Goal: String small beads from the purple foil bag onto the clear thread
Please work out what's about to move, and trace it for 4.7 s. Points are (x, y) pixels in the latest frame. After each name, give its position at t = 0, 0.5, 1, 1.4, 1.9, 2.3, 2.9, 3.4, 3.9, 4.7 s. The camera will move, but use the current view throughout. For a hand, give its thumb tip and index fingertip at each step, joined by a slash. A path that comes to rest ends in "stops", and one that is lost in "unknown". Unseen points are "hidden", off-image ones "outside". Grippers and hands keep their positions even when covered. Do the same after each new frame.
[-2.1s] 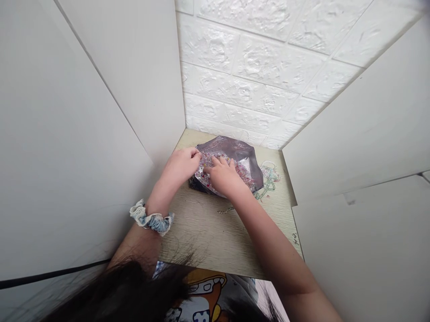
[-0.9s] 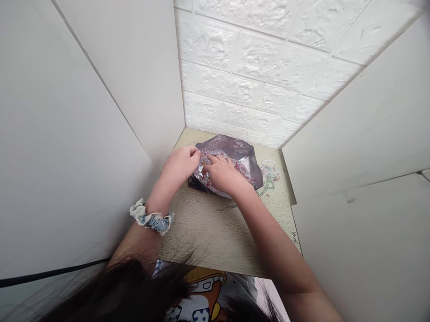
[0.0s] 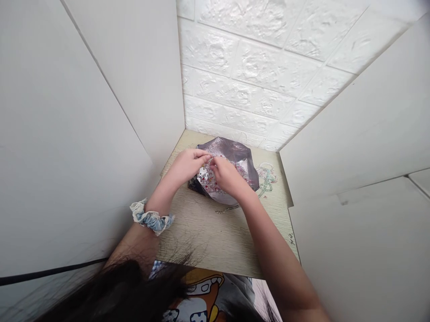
clear beading thread: (210, 157) (224, 163) (225, 163) (224, 163) (224, 164) (226, 164) (224, 163) (223, 165) (223, 166) (237, 170)
small bead: (213, 159) (227, 163) (227, 163) (226, 164) (226, 163) (227, 164) (225, 163) (224, 165) (224, 168) hidden
left hand: (210, 158)/(212, 160) (225, 165)/(225, 167) (229, 163)/(227, 169) (227, 163)/(225, 170) (228, 165)/(226, 171) (229, 163)/(227, 171) (228, 163)/(226, 170) (227, 165)/(225, 171) (229, 164)/(225, 172) (218, 165)/(213, 173)
right hand: (213, 167)/(209, 169) (231, 166)/(230, 165) (229, 167)/(231, 164) (227, 167)/(229, 165) (225, 168)/(228, 165) (228, 169)/(230, 166) (225, 169)/(228, 167) (224, 170)/(225, 167) (225, 172)/(221, 174) (276, 160)/(268, 166)

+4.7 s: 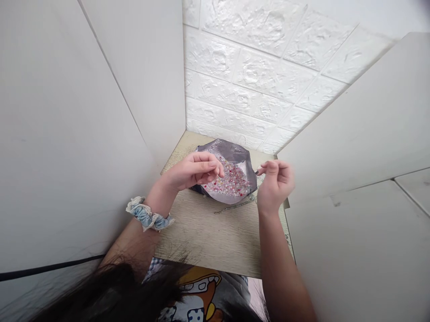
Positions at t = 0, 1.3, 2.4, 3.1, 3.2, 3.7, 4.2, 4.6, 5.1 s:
clear beading thread: (236, 172) (208, 153) (214, 158) (224, 162) stops
small bead: hidden hidden (212, 164) (227, 162) stops
left hand: (219, 166)/(214, 174) (208, 153)/(207, 161) (215, 156)/(215, 163) (226, 164)/(228, 171) (226, 165)/(227, 173) (225, 166)/(224, 174) stops
right hand: (274, 163)/(266, 168) (213, 180)/(212, 186) (214, 168)/(211, 170) (230, 164)/(230, 162) stops

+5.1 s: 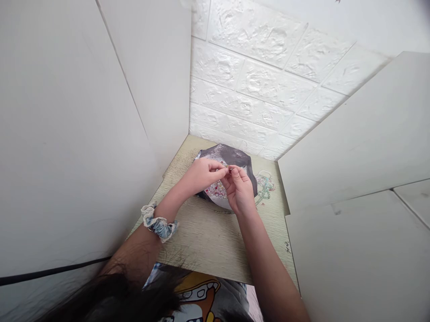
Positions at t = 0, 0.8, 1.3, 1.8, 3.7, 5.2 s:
clear beading thread: (227, 168) (227, 168) (227, 168) (230, 171) (248, 203) (222, 158)
left hand: (227, 170)/(226, 180) (227, 170)/(226, 181) (230, 169)/(229, 178) (234, 172)/(225, 182) (227, 192)/(219, 215) (222, 159)/(220, 168)
right hand: (234, 170)/(232, 169) (234, 169)/(233, 169) (231, 170)/(228, 169) (232, 174)/(228, 176) (412, 220)/(387, 213) (230, 157)/(223, 162)

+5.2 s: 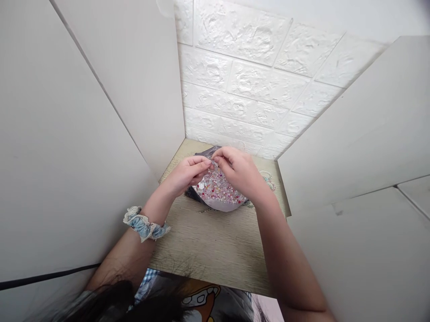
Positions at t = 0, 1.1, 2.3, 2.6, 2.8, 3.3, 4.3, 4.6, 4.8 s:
clear beading thread: (212, 161) (200, 153) (219, 179) (218, 179) (217, 179) (217, 179) stops
left hand: (212, 162)/(211, 170) (198, 151)/(200, 156) (219, 179)/(217, 189) (218, 180)/(210, 187) (218, 180)/(210, 187) (218, 180)/(210, 188) (220, 180)/(210, 193) stops
right hand: (220, 159)/(213, 165) (213, 196)/(216, 200) (224, 179)/(221, 179) (224, 180)/(219, 180) stops

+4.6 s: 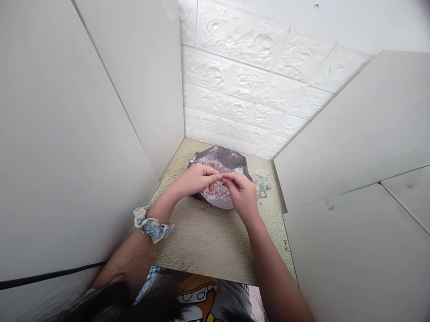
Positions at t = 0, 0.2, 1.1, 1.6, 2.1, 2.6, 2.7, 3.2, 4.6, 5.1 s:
clear beading thread: (222, 176) (222, 177) (237, 176) (233, 178) (219, 179) (233, 187) (233, 187) (235, 191) (235, 190) (224, 194)
left hand: (224, 177)/(214, 189) (224, 177)/(215, 190) (215, 188)/(212, 194) (219, 187)/(214, 193) (221, 182)/(214, 190) (215, 195)/(216, 200) (214, 196)/(218, 201) (219, 192)/(213, 205) (221, 196)/(212, 207) (218, 167)/(227, 165)
right hand: (225, 179)/(220, 179) (225, 179)/(222, 181) (272, 167)/(267, 169) (257, 173)/(254, 175) (219, 182)/(219, 172) (252, 175)/(244, 185) (252, 177)/(245, 187) (258, 176)/(250, 186) (281, 171)/(273, 183) (227, 193)/(222, 200)

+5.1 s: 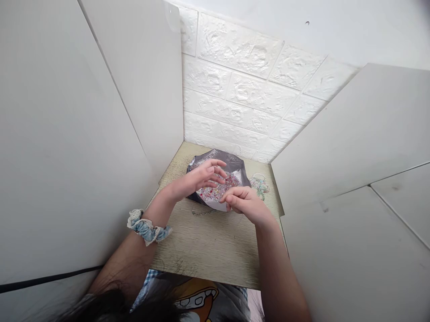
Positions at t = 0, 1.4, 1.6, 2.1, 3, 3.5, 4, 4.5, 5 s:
clear beading thread: (222, 197) (221, 175) (223, 180) (217, 170) (213, 165) (214, 167) (215, 171) (220, 175) (222, 176)
left hand: (217, 170)/(226, 168) (220, 172)/(225, 171) (226, 179)/(228, 177) (218, 170)/(213, 177) (215, 165)/(212, 171) (216, 166)/(212, 173) (217, 171)/(214, 179) (223, 176)/(221, 183) (224, 178)/(222, 184)
right hand: (226, 196)/(221, 202) (230, 184)/(223, 178) (224, 185)/(218, 182) (221, 181)/(217, 182) (214, 184)/(210, 188) (213, 188)/(211, 193) (217, 181)/(215, 182) (225, 179)/(225, 177) (224, 179)/(226, 177)

